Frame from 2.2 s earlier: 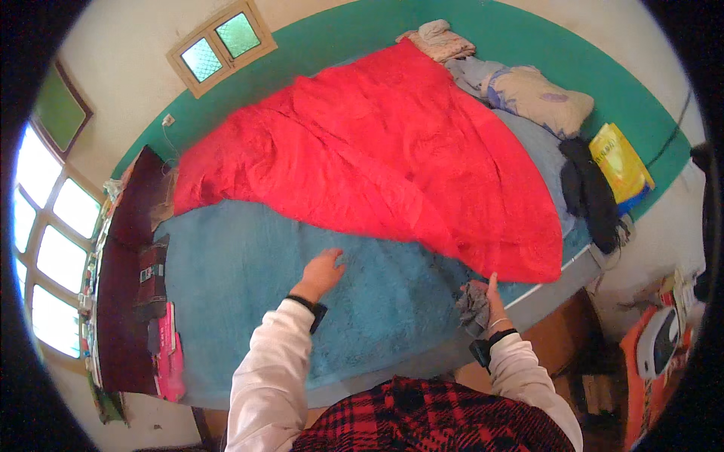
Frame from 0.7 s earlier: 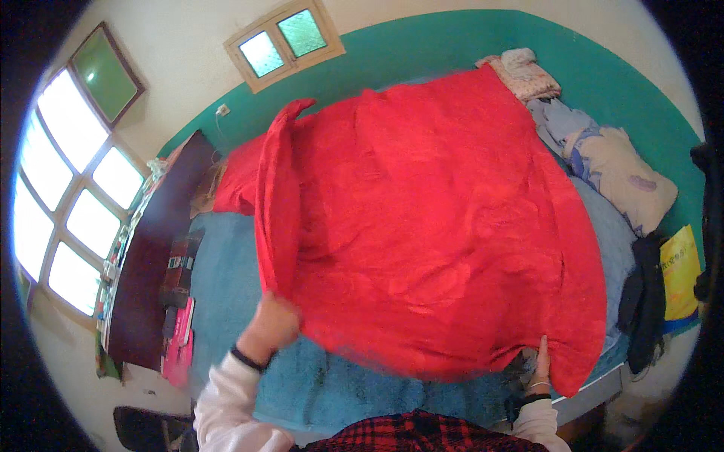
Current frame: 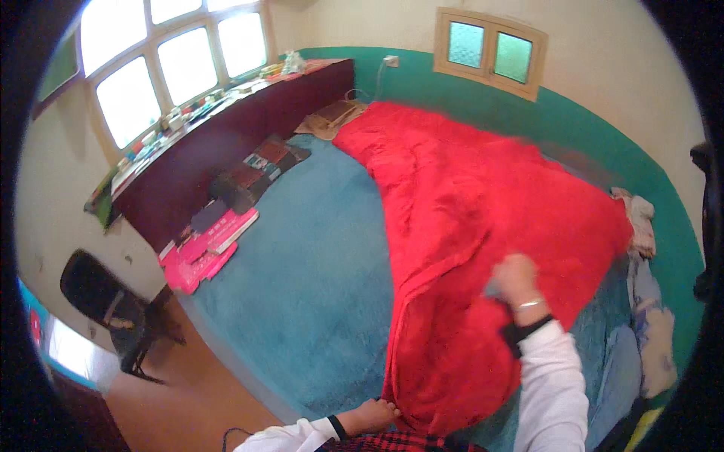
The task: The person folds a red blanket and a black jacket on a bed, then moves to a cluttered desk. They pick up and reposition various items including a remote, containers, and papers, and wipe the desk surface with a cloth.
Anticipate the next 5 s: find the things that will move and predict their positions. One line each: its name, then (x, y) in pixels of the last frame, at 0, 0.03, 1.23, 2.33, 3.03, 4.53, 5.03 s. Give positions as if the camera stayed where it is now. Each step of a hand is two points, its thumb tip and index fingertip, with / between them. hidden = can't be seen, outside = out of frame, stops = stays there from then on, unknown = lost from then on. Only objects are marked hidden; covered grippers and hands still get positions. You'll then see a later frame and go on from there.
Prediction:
red blanket: (469, 232) (464, 223) (496, 286) (479, 297) stops
gray cloth: (494, 289) (474, 298) outside hidden hidden hidden hidden
black jacket: (633, 427) (633, 427) (633, 427) (633, 427) (626, 433) (606, 433) (600, 435)
left hand: (387, 422)/(393, 414) (385, 423)/(392, 414) (407, 412)/(426, 400) (506, 450)/(520, 439) outside (576, 425)/(572, 402) (542, 420)/(547, 401)
right hand: (514, 281)/(519, 276) (484, 286)/(487, 270) outside unknown

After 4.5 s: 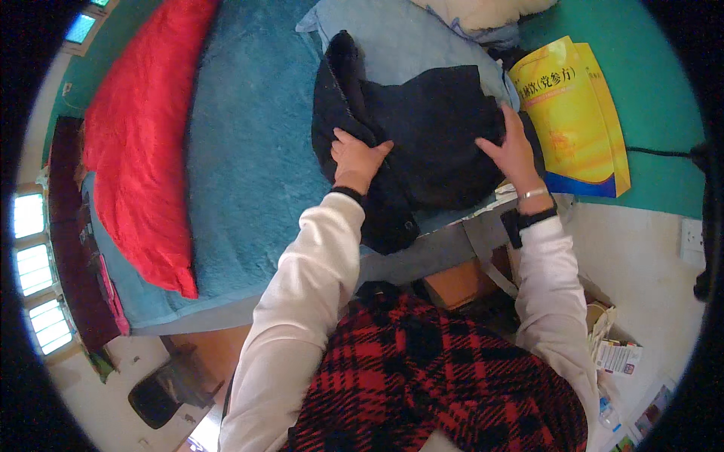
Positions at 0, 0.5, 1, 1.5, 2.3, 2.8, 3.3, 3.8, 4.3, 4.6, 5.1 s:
black jacket: (413, 141) (356, 164) (283, 203) (295, 196) (307, 199) (313, 195) (313, 189) (286, 197) (226, 240) (244, 227) (165, 265)
left hand: (382, 146)/(333, 128) (259, 199)/(255, 172) (219, 279)/(212, 274) (264, 267)/(250, 244) (233, 278)/(233, 258) (234, 285)/(228, 264) (243, 203)/(233, 189) (291, 209)/(275, 181) (211, 260)/(203, 245) (220, 246)/(219, 246) (153, 279)/(137, 267)
right hand: (479, 139)/(503, 104) (463, 114)/(472, 96) (397, 157)/(402, 148) (443, 191)/(441, 203) (512, 142)/(518, 138) (531, 106)/(543, 108) (475, 105)/(487, 102) (443, 143)/(443, 131) (295, 195)/(300, 169) (314, 189)/(336, 168) (194, 271)/(178, 239)

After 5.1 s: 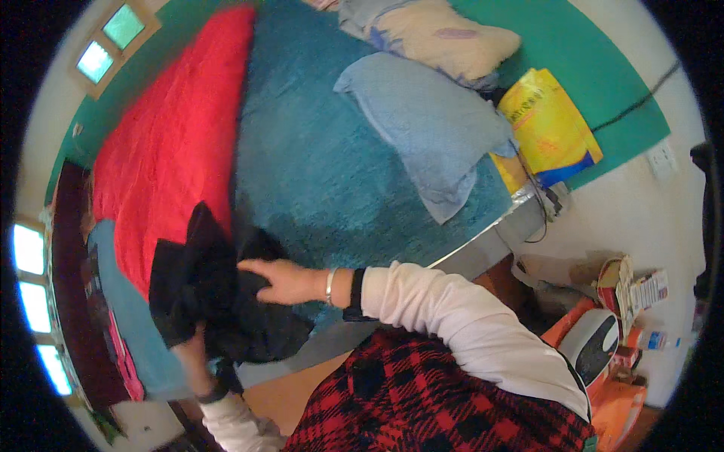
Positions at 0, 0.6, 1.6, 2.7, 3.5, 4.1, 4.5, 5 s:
black jacket: (226, 294) (268, 274) (328, 217) stops
yellow paper bag: (549, 127) (549, 127) (535, 127) (534, 166) (567, 196) (572, 212) (571, 218) (561, 203)
left hand: (202, 315)/(183, 300) (282, 308)/(267, 290) (391, 269)/(387, 261) (410, 235)/(415, 208) (537, 218)/(557, 204) (546, 235)/(566, 222) (549, 241)/(569, 229) (545, 222)/(563, 209)
right hand: (265, 297)/(245, 265) (513, 199)/(515, 189) (560, 142)/(568, 131) (549, 225)/(567, 205) (559, 257)/(589, 245) (555, 264)/(583, 254) (549, 266)/(576, 257) (542, 262)/(563, 255)

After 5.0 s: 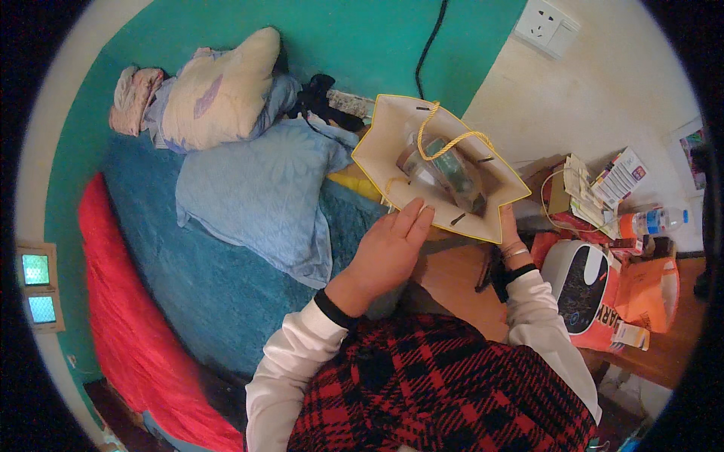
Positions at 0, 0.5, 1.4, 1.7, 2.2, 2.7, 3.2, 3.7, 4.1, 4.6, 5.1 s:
yellow paper bag: (441, 167) (415, 151) (455, 195) (457, 193) (460, 207) (458, 193) (464, 186) (463, 171) (418, 109) (404, 100) (404, 100)
black power cord: (327, 149) (327, 149) (327, 149) (327, 149) (327, 149) (327, 149) (327, 149) (327, 149) (327, 149) (327, 149) (287, 122)
left hand: (413, 239)/(427, 210) (390, 200)/(400, 175) (433, 280)/(457, 254) (429, 283)/(452, 257) (434, 289)/(457, 267) (438, 278)/(462, 251) (398, 279)/(412, 250) (329, 310)/(323, 287) (293, 316)/(276, 301) (262, 306)/(242, 308) (264, 312)/(242, 314)
right hand: (474, 216)/(494, 191) (469, 228)/(496, 180) (485, 228)/(500, 197) (486, 230)/(501, 203) (488, 234)/(500, 213) (544, 198)/(543, 175) (542, 174)/(537, 174) (555, 144)/(551, 151) (509, 79)/(506, 87) (506, 175)/(502, 175) (328, 127)/(335, 122)

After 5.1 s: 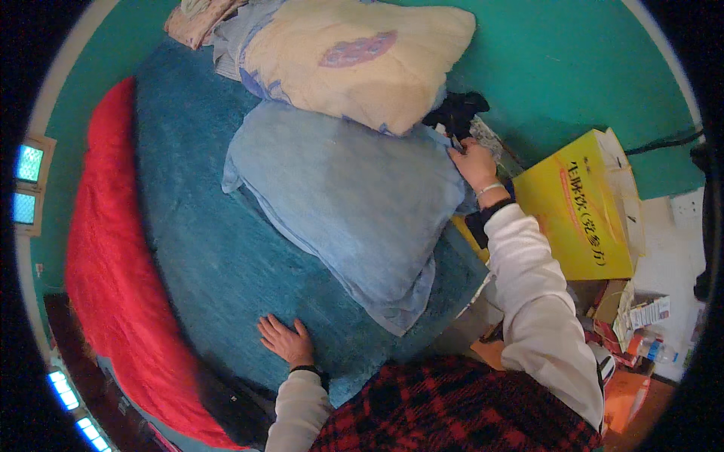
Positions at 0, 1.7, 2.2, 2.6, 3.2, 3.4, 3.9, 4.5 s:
black socks: (458, 115) (507, 184) (445, 271) stops
blue and black striped socks: hidden (451, 103) (451, 103) (457, 109) (501, 97) (495, 136) (444, 140) (513, 188)
black power cord: (457, 145) (489, 300) stops
right hand: (454, 152)/(460, 148) (518, 184)/(522, 178) (472, 131)/(472, 127) (454, 98)/(455, 100) (536, 102)/(538, 90) (526, 136)/(528, 114) (461, 130)/(465, 120) (555, 161)/(549, 139)

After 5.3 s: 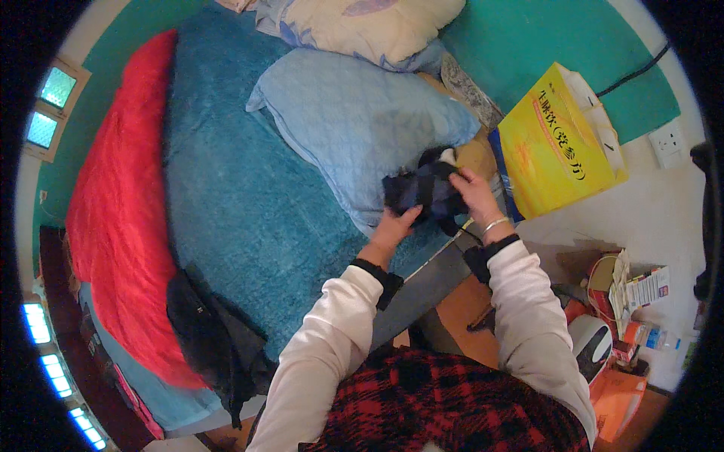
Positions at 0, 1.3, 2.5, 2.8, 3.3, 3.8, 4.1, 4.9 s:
black socks: (439, 215) (283, 299) (240, 328) (237, 301) stops
blue and black striped socks: (421, 190) (321, 346) (208, 373) (203, 350) (219, 355) stops
white sock: (448, 157) (310, 305) (314, 295) (316, 290) (346, 254) (253, 294) (285, 314) (282, 317)
patterned gray insole: (467, 90) (450, 91) (325, 218) (215, 328) stops
black power cord: (469, 235) (469, 235) (469, 235) (469, 235) (317, 259) (411, 149) (427, 153) (468, 162)
left hand: (416, 208)/(406, 199) (348, 318)/(298, 316) (214, 361)/(208, 354) (221, 344)/(198, 346) (342, 259)/(325, 244) (253, 296)/(236, 290) (280, 321)/(252, 311) (316, 367)/(295, 356)
right hand: (449, 179)/(447, 176) (456, 103)/(452, 93) (356, 140)/(351, 131) (332, 279)/(333, 261) (379, 262)/(379, 258) (441, 195)/(442, 188) (485, 169)/(486, 162) (424, 187)/(418, 172)

